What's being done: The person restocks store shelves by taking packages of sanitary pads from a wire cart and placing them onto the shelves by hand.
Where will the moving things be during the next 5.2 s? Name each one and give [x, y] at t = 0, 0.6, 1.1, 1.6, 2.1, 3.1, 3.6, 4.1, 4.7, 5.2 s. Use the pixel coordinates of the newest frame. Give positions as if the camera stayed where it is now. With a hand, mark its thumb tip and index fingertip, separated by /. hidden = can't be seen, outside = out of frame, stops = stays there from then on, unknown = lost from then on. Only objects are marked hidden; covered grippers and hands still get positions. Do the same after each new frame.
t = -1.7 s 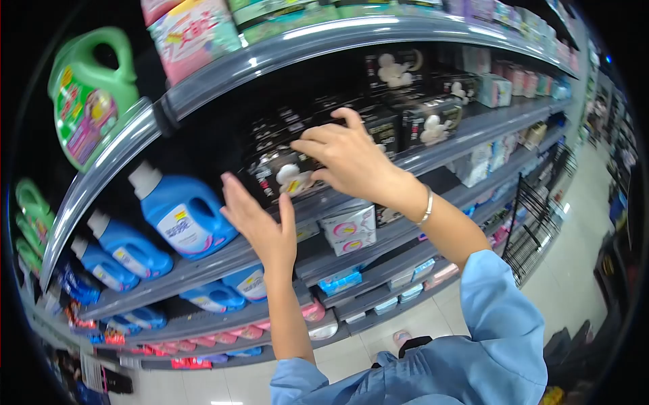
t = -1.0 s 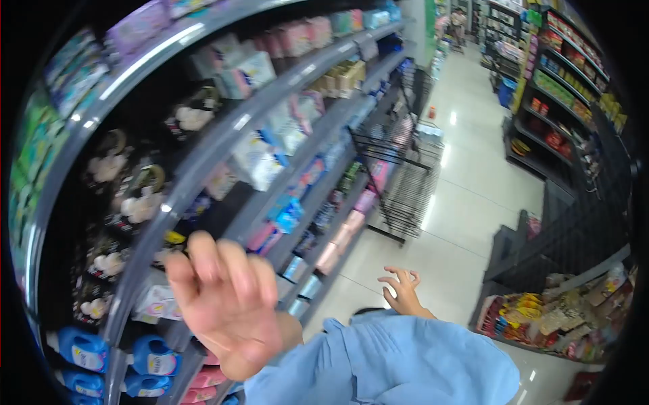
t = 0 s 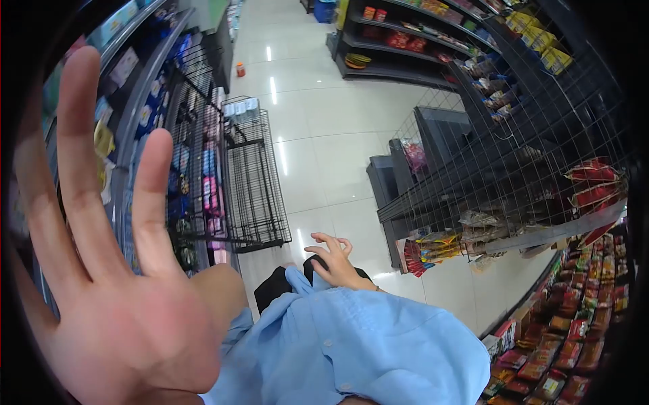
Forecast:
black Kotex pad package: hidden hidden [231, 130] [231, 130] [231, 130] [249, 136] [260, 140] [312, 187] [330, 274] [333, 321]
right hand: [315, 264]/[308, 251] [365, 178]/[360, 165] [364, 151]/[358, 141] [320, 103]/[312, 96] [292, 99]/[284, 98] [229, 130]/[223, 130] [260, 134]/[255, 138] [308, 179]/[299, 186] [322, 264]/[315, 276] [326, 312]/[320, 325]

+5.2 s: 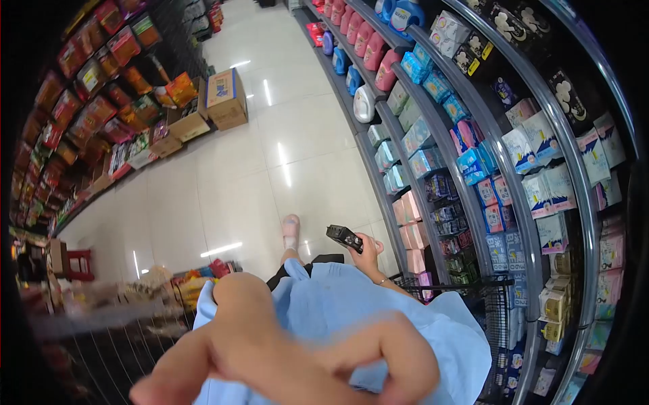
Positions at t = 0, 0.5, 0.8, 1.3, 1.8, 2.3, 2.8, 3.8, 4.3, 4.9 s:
black Kotex pad package: [345, 239] [355, 113] [406, 47] outside outside stops
left hand: [105, 325]/outside [256, 25]/[301, 22] [322, 4]/[345, 9] outside outside outside [410, 5]/[411, 5] [389, 291]/[389, 293] [357, 346]/[358, 345] [411, 400]/[414, 398]
right hand: [350, 248]/[356, 234] [358, 126]/[375, 113] [411, 51]/[431, 45] outside outside outside [440, 33]/[444, 30] [367, 276]/[368, 298] [343, 364]/[339, 371] outside

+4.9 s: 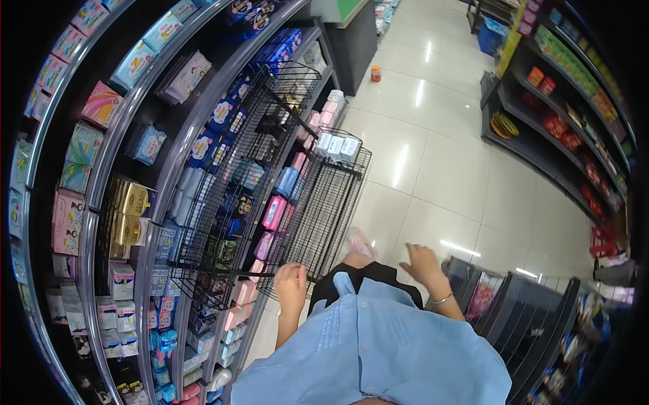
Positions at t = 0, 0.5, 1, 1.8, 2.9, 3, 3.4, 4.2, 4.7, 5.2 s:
white ABC pad package: [350, 149] [350, 149] [350, 149] [338, 147] [357, 328] [350, 340] outside outside outside outside
left hand: [303, 270]/[299, 269] [249, 162]/[238, 164] [297, 166]/[283, 156] [303, 147]/[301, 147] [361, 321]/[347, 344] [353, 329]/[339, 350] [311, 402]/outside outside outside outside
right hand: [401, 266]/[409, 245] [396, 176]/[400, 161] [361, 160]/[357, 152] [345, 160]/[342, 137] [353, 321]/[338, 315] [347, 326]/[330, 321] [299, 393]/[291, 396] outside outside outside

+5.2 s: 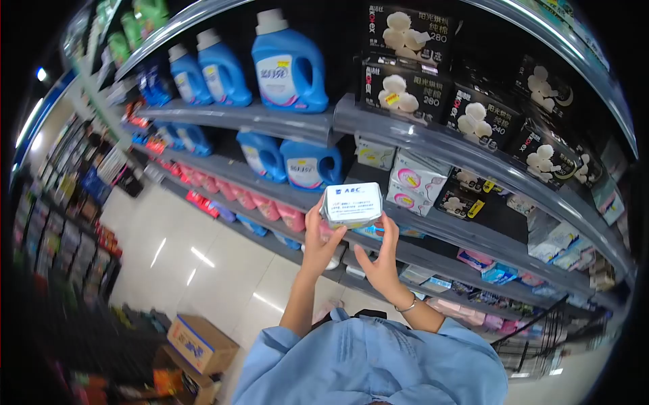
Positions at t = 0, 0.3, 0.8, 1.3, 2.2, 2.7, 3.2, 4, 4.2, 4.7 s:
white ABC pad package: [352, 205] [361, 167] [370, 171] [368, 156] stops
left hand: [344, 232]/[325, 201] [348, 187]/[338, 162] [359, 178]/[354, 164] [419, 286]/[417, 260] outside outside unknown
right hand: [358, 248]/[384, 214] [347, 200]/[381, 180] [348, 199]/[377, 180] [384, 318]/[391, 307] outside unknown

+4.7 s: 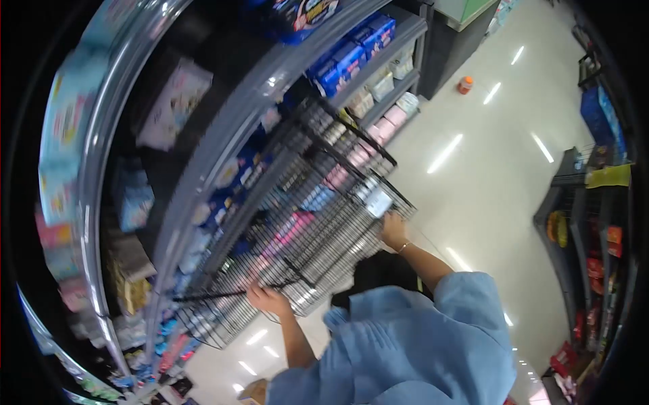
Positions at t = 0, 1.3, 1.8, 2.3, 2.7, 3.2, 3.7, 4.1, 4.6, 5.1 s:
white ABC pad package: [388, 213] [360, 254] [307, 377] [285, 399] [259, 404] [218, 392] [191, 388] [175, 372] [170, 365] [152, 367]
left hand: [265, 286]/[256, 281] [334, 363]/[320, 362] [312, 389]/[301, 399] outside outside [213, 404]/[214, 402] [186, 395]/[188, 395] [170, 382]/[169, 379] [165, 376]/[162, 370] [153, 377]/[148, 374]
right hand: [380, 234]/[386, 213] [350, 272]/[348, 249] [308, 394]/[289, 376] [273, 404]/[270, 397] outside [216, 399]/[209, 395] [160, 381]/[152, 377] [138, 357]/[133, 351] [138, 356]/[133, 348] [145, 376]/[142, 371]

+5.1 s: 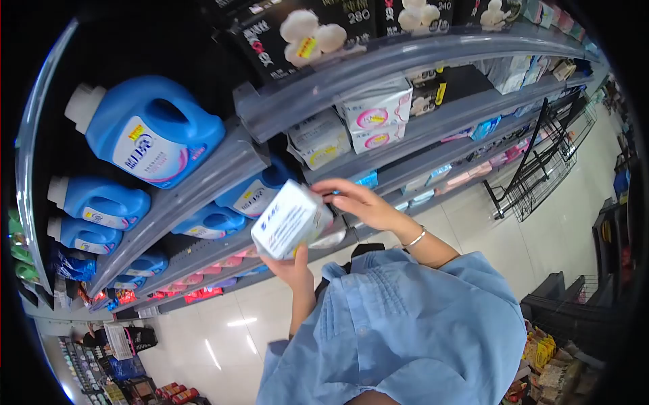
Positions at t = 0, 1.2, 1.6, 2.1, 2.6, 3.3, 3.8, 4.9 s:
white ABC pad package: [292, 221] [307, 126] [303, 126] [304, 131] [301, 137] hidden hidden hidden
left hand: [304, 242]/[260, 233] [298, 129]/[279, 123] [296, 131]/[277, 121] [283, 133]/[266, 124] [294, 128]/[276, 117] [290, 129]/[275, 115] [288, 125]/[279, 115] [475, 270]/[481, 259]
right hand: [331, 202]/[314, 183] [304, 161]/[324, 120] [306, 165]/[324, 121] [300, 160]/[321, 115] [293, 154]/[310, 118] [325, 166]/[326, 141] [360, 147]/[387, 119] [410, 243]/[421, 231]

